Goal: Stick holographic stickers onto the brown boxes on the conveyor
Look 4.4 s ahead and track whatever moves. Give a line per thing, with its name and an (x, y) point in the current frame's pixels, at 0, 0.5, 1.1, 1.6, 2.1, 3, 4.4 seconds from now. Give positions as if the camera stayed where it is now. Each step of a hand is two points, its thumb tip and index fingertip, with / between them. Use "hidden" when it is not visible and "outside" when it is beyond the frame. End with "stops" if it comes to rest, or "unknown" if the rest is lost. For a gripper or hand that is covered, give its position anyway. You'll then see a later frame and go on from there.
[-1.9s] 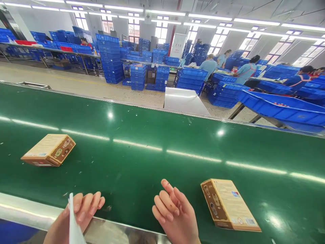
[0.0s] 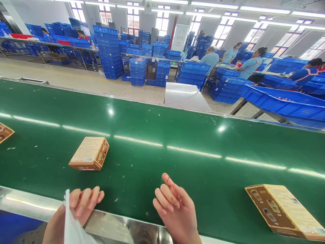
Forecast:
holographic sticker sheet: (74, 225) (76, 228) (77, 231) (78, 232) (78, 232) (146, 229) (193, 227)
brown box: (90, 154) (90, 154) (90, 154) (90, 154) (90, 154) (90, 154) (194, 173)
small holographic sticker: (168, 178) (161, 162) (162, 162) (162, 162) (162, 161) (193, 160) hidden
left hand: (62, 207)/(65, 213) (53, 208)/(64, 215) (49, 206)/(63, 217) (47, 200)/(65, 214) (60, 205)/(66, 215) (158, 237)/(158, 241) (196, 232)/(192, 230)
right hand: (174, 184)/(166, 181) (165, 210)/(162, 165) (167, 211)/(163, 165) (166, 212)/(163, 165) (166, 211)/(163, 164) (197, 171)/(195, 162) (213, 161)/(218, 156)

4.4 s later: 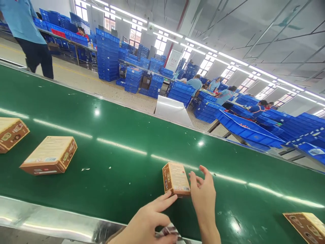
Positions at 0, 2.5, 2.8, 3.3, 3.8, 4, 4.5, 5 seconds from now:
holographic sticker sheet: (170, 234) hidden (124, 228) (140, 234) (152, 232) (148, 222) (133, 218) (134, 233)
brown box: (176, 180) (213, 200) stops
brown box: (50, 155) hidden (130, 173) (138, 177) (148, 181) (166, 192) stops
brown box: (11, 134) (11, 134) (11, 134) (11, 134) (11, 134) (11, 134) (11, 134) (129, 170)
small holographic sticker: hidden (133, 166) (128, 166) (139, 168) (168, 183) stops
right hand: (192, 170)/(197, 166) (148, 168)/(144, 167) (141, 162)/(138, 166) (150, 166)/(150, 170) (166, 167)/(170, 163) (160, 195)/(155, 190) (142, 209)/(135, 208) (145, 166)/(144, 167)

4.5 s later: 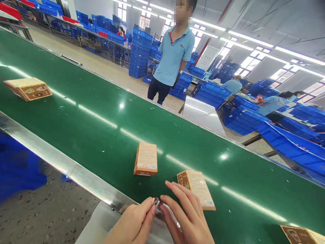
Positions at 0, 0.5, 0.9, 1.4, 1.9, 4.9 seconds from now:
holographic sticker sheet: (158, 209) (158, 223) (168, 224) (177, 228) (166, 213) (210, 227)
brown box: (146, 159) (156, 163) (165, 169) (174, 174) outside outside
small holographic sticker: hidden (170, 162) (173, 163) (182, 168) (193, 174) hidden
left hand: (156, 203)/(152, 223) (151, 202)/(152, 218) (161, 205)/(160, 221) (171, 212)/(174, 227) (164, 208)/(154, 224) (193, 212)/(189, 206)
right hand: (168, 203)/(161, 200) (173, 164)/(169, 165) (173, 160)/(170, 165) (186, 164)/(190, 162) (173, 208)/(168, 202) unknown

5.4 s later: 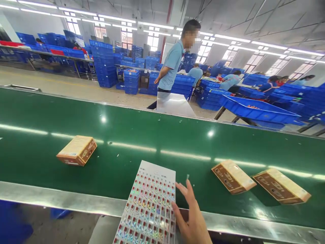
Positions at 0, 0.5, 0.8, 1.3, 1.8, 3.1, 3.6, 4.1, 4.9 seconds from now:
holographic sticker sheet: (150, 207) (154, 229) (158, 233) (153, 223) (159, 236) (147, 234) (156, 223) (158, 230) (161, 238)
brown box: (77, 150) (77, 150) (77, 150) (77, 150) (77, 150) (77, 150) (77, 150) (145, 170) (159, 170)
small holographic sticker: (188, 177) (180, 182) (173, 186) (159, 196) (155, 194) (172, 193) (176, 170) (159, 145) (174, 169)
right hand: (179, 204)/(178, 188) (168, 225)/(167, 199) (174, 227)/(170, 206) (167, 221)/(159, 196) (169, 227)/(156, 198) (184, 222)/(176, 198) (184, 189)/(178, 165) (157, 168)/(159, 148) (173, 165)/(178, 174)

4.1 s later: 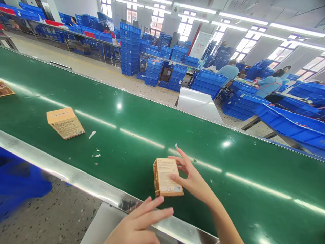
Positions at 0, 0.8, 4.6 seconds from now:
holographic sticker sheet: (163, 237) (163, 243) (113, 222)
brown box: (168, 177) (185, 183) hidden
small holographic sticker: (176, 146) (192, 178) hidden
left hand: outside (183, 238)/(181, 239) (153, 217)/(151, 223)
right hand: (171, 171)/(175, 148) (193, 174)/(194, 184) (168, 162)/(172, 153)

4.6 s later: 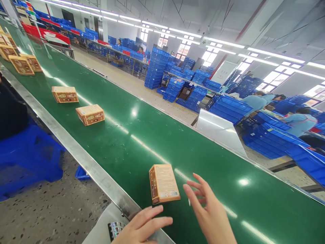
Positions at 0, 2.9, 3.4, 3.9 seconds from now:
holographic sticker sheet: (117, 230) hidden hidden (107, 220)
brown box: (90, 115) (90, 115) (134, 150) (163, 192)
small holographic sticker: hidden (177, 172) (151, 135) (189, 168)
right hand: (185, 183)/(188, 174) (173, 189)/(175, 175) (133, 163)/(149, 135) (184, 193)/(185, 171)

